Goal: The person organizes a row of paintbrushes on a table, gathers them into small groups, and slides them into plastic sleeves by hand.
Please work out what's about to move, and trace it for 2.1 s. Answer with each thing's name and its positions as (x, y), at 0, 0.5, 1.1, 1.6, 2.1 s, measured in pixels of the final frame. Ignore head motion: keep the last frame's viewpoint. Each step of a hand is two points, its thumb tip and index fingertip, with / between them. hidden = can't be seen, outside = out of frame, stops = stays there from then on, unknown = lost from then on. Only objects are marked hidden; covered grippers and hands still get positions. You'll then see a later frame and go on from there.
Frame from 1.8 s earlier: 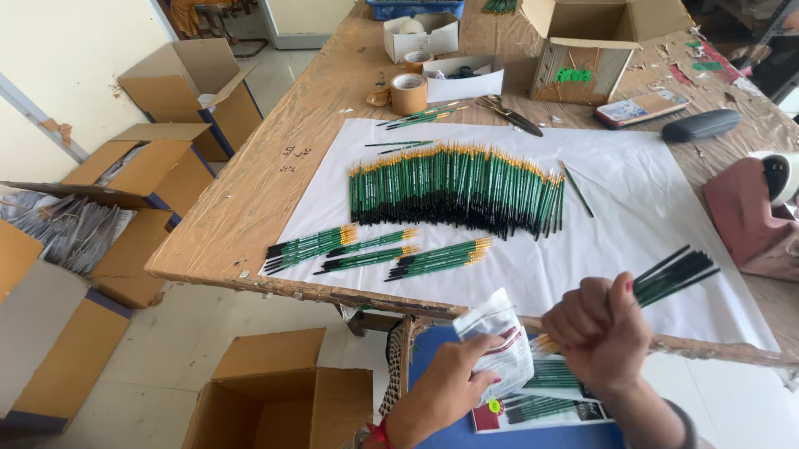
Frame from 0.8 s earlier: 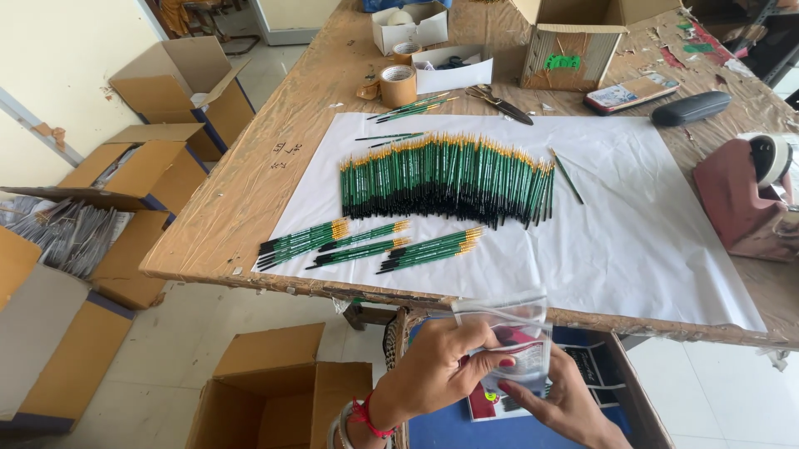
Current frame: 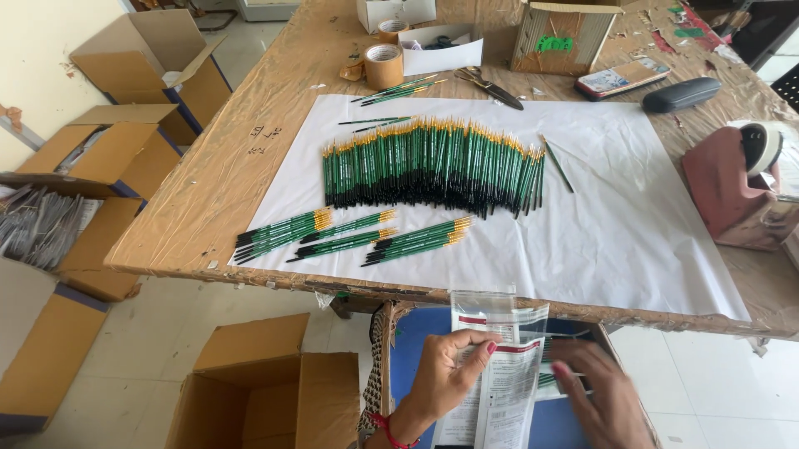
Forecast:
clear printed plastic sleeve: (509, 393) (523, 414) (519, 390) (519, 416) (505, 395)
stack of printed plastic sleeves: (477, 355) (496, 341) (490, 336) (489, 348) (482, 328)
left hand: (492, 346)/(499, 342) (516, 378)/(528, 352) (500, 365)/(513, 341) (487, 375)/(499, 366) (487, 376)/(481, 366)
right hand: (551, 372)/(550, 367) (523, 365)/(519, 342) (585, 360)/(573, 344) (551, 369)/(549, 374) (541, 372)/(545, 369)

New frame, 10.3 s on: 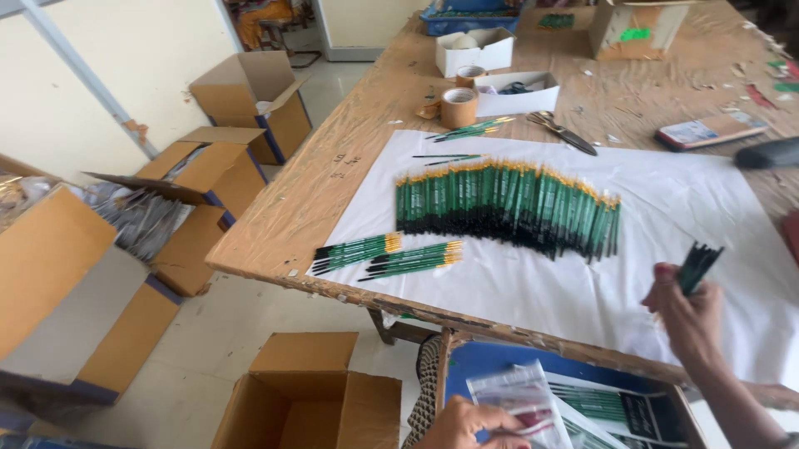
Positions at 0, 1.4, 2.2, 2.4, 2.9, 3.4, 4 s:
clear printed plastic sleeve: (531, 422) (564, 434) outside outside outside outside outside
stack of printed plastic sleeves: (509, 399) (561, 372) (576, 372) (574, 371) (581, 395) (551, 382) (563, 386)
left hand: (521, 442)/(522, 436) (550, 385)/(537, 324) (580, 412)/(595, 394) (595, 422)/(603, 398) (584, 430)/(598, 404) (560, 414)/(564, 406) (554, 436)/(552, 429)
right hand: (659, 269)/(651, 296) outside (601, 412)/(604, 382) (598, 416)/(585, 380) outside (620, 430)/(618, 431) outside

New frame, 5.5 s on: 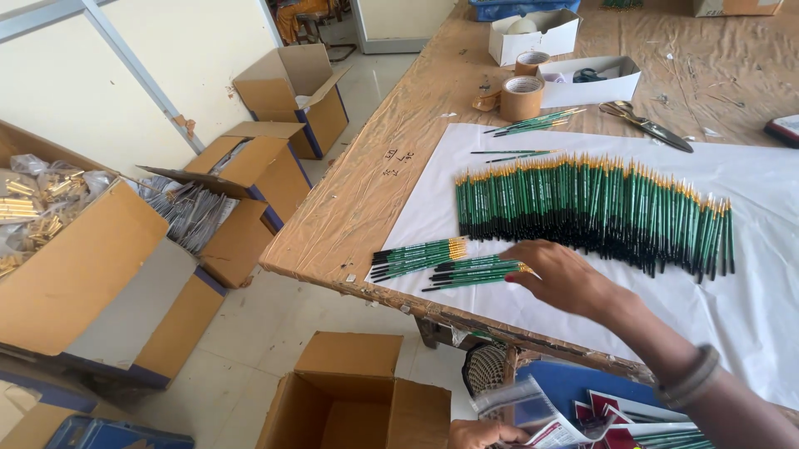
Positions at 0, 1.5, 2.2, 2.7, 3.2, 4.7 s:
bunch of green paintbrushes: (481, 272) (726, 399) hidden hidden hidden hidden
clear printed plastic sleeve: (549, 430) (618, 372) (692, 424) (682, 416) (633, 448) outside
stack of printed plastic sleeves: (524, 412) (622, 351) (673, 388) (645, 372) (607, 376) (600, 417)
left hand: (524, 442)/(523, 437) (641, 409)/(639, 402) (678, 439)/(659, 431) outside/(656, 414) (626, 413)/(636, 410) outside
right hand: (504, 283)/(501, 264) (663, 374)/(659, 400) unknown

